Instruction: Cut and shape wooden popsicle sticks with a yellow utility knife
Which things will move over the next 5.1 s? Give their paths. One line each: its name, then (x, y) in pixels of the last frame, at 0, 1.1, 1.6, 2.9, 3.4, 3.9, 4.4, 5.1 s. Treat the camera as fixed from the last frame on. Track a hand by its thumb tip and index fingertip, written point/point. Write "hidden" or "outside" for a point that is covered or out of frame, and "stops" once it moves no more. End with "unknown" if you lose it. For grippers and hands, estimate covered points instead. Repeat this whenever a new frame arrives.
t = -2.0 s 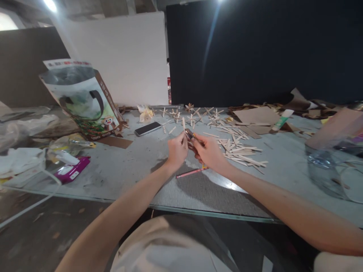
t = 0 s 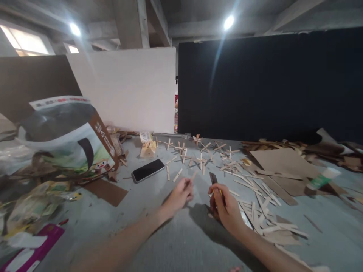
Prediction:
yellow and black utility knife: (216, 190) (224, 212) (222, 215) (224, 205) (218, 211) (219, 208) (227, 199) (220, 209)
left hand: (195, 181)/(192, 187) (196, 186)/(196, 195) (198, 189)/(196, 199) unknown
right hand: (212, 189)/(209, 192) (206, 191)/(199, 187) (205, 195)/(202, 191) (207, 187)/(204, 189) (203, 191)/(201, 190) (204, 188)/(201, 190) (207, 184)/(205, 187) (203, 190)/(200, 189)

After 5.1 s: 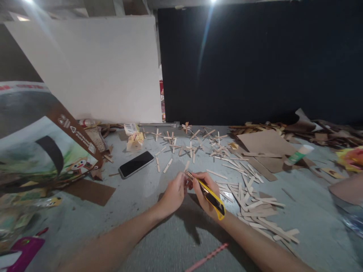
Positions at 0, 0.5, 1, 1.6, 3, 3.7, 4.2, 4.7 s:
yellow and black utility knife: (210, 196) (208, 199) (209, 195) (216, 185) (211, 201) (211, 200) (209, 200) (211, 195)
left hand: (187, 176)/(186, 186) (187, 178)/(186, 186) (190, 185)/(186, 187) (188, 179)/(186, 185) (189, 176)/(188, 184) (187, 181)/(188, 187) (190, 191)/(187, 187) unknown
right hand: (193, 180)/(190, 179) (193, 181)/(191, 181) (193, 178)/(191, 181) (196, 173)/(196, 174) (193, 185)/(192, 180) (193, 184)/(192, 180) (193, 183)/(192, 183) (195, 179)/(194, 181)

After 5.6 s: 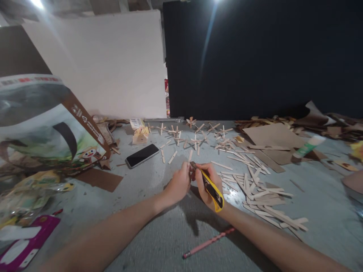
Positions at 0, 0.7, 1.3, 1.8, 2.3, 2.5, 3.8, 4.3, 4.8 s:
yellow and black utility knife: (211, 188) (212, 187) (213, 183) (216, 181) (222, 176) (215, 184) (221, 175) (220, 175) (221, 171)
left hand: (192, 175)/(191, 174) (191, 178)/(192, 175) (193, 178)/(191, 175) (191, 182)/(190, 175) (189, 169)/(189, 172) (189, 167)/(189, 172) (193, 165)/(192, 175) stops
right hand: (197, 170)/(196, 170) (197, 170)/(195, 171) (198, 167)/(196, 170) (199, 166)/(198, 170) (203, 163)/(201, 164) (199, 167)/(197, 166) (202, 164)/(199, 166) stops

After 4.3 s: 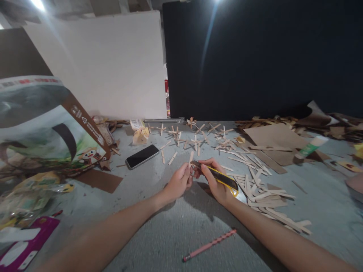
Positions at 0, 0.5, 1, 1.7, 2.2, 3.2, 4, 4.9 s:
yellow and black utility knife: (221, 177) (221, 172) (221, 171) (217, 176) (213, 179) (208, 184) (205, 185) (205, 183)
wooden popsicle stick: (191, 160) (191, 160) (191, 161) (190, 161) (189, 160) (194, 162) (196, 168) (195, 168)
left hand: (193, 165)/(191, 176) (195, 166)/(192, 176) (195, 166)/(192, 176) (192, 164)/(190, 174) (192, 164)/(191, 172) (194, 170)/(194, 177) (196, 174)/(200, 178) (197, 175)/(199, 178)
right hand: (202, 165)/(199, 166) (202, 163)/(200, 165) (202, 161)/(200, 163) (198, 164)/(198, 165) (196, 169)/(193, 166) (200, 171)/(198, 167) (198, 170)/(197, 171) (198, 171)/(197, 173)

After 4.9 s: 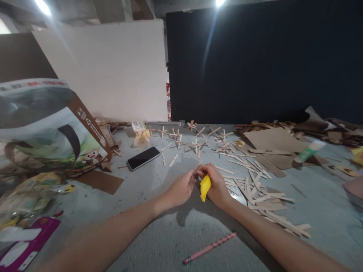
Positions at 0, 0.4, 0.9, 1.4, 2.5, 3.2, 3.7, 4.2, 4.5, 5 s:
yellow and black utility knife: (205, 186) (209, 188) (225, 184) (221, 195) (214, 194) (218, 187) (222, 181) (217, 188) stops
wooden popsicle stick: (196, 170) (190, 162) (186, 161) (191, 163) (191, 163) (190, 162) (190, 161) (187, 164) stops
left hand: (198, 178)/(199, 181) (192, 167)/(192, 174) (190, 165)/(190, 173) (193, 171)/(192, 178) (192, 174)/(190, 180) (193, 184)/(191, 179) (192, 176)/(190, 178) (193, 168)/(187, 177) (191, 165)/(185, 177) (195, 168)/(192, 177)
right hand: (198, 173)/(198, 175) (200, 172)/(198, 174) (211, 171)/(202, 168) (202, 178)/(200, 174) (200, 176)/(197, 175) (203, 171)/(199, 171) (205, 167)/(202, 168) (200, 173)/(200, 168) (200, 175)/(198, 170) (201, 176)/(198, 171)

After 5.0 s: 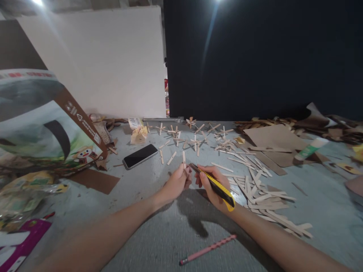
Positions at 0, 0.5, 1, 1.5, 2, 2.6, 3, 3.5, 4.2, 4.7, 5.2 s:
yellow and black utility knife: (218, 188) (216, 187) (215, 188) (214, 188) (215, 188) (212, 186) (213, 186) (211, 187) (210, 187) (212, 189) (213, 200)
wooden popsicle stick: (184, 160) (189, 161) (190, 160) (191, 161) (190, 161) (190, 161) (187, 160) (188, 159) (188, 158) (185, 158) (173, 156)
left hand: (193, 166)/(190, 175) (193, 168)/(191, 178) (193, 168)/(189, 178) (193, 168)/(190, 178) (192, 169)/(190, 178) (191, 169)/(192, 177) (191, 166)/(190, 175) (191, 171)/(190, 176) (194, 170)/(189, 175) (190, 183)/(188, 177) (183, 160)/(184, 172)
right hand: (199, 175)/(196, 170) (199, 173)/(195, 169) (199, 172)/(195, 169) (199, 172)/(195, 169) (197, 172)/(192, 169) (198, 175)/(193, 167) (200, 173)/(192, 165) (199, 174)/(191, 166) (198, 174)/(192, 167) (199, 174)/(192, 166) (199, 185)/(188, 177)

